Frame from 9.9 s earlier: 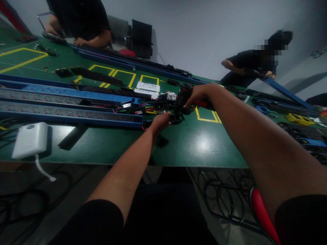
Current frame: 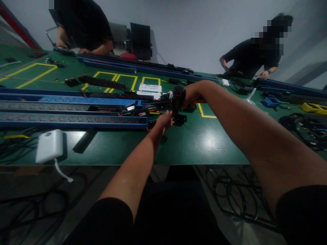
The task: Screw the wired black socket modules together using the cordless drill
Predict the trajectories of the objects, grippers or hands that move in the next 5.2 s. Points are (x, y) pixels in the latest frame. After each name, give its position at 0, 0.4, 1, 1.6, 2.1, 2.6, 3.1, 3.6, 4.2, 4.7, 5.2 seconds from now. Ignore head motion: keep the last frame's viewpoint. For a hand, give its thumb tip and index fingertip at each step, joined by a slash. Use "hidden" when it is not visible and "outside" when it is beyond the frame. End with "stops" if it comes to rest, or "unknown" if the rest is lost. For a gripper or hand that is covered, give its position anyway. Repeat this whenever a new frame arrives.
black and orange cordless drill: (181, 97) (185, 97) (210, 113) (205, 137) (198, 139) (200, 140) stops
wired black socket module: (152, 125) (152, 125) (152, 125) (158, 128) (157, 128) (155, 129) (156, 128) stops
right hand: (183, 109)/(181, 106) (188, 109)/(186, 104) (210, 119)/(208, 112) (208, 141)/(204, 126) (204, 141)/(198, 130) (161, 135)/(157, 120) (161, 133)/(158, 121) (164, 132)/(163, 119) (169, 128)/(165, 126) (169, 131)/(165, 128) (247, 134)/(261, 133)

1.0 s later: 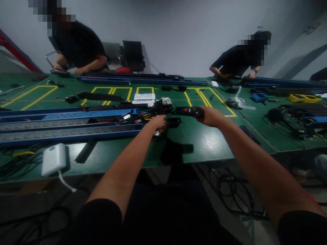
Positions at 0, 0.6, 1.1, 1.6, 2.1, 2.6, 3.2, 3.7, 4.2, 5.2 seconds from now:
black and orange cordless drill: (197, 113) (196, 135) (191, 138) stops
smartphone: (249, 134) (249, 134) (249, 134) (249, 134) (249, 134) (249, 134) (249, 134) (249, 134) (243, 132) hidden
right hand: (197, 118)/(195, 112) (199, 138)/(194, 125) (196, 139)/(189, 130) (156, 137)/(151, 124) (156, 136)/(152, 125) (159, 135)/(157, 123) (163, 131)/(160, 130) (163, 133)/(160, 131) (234, 128)/(246, 126) unknown

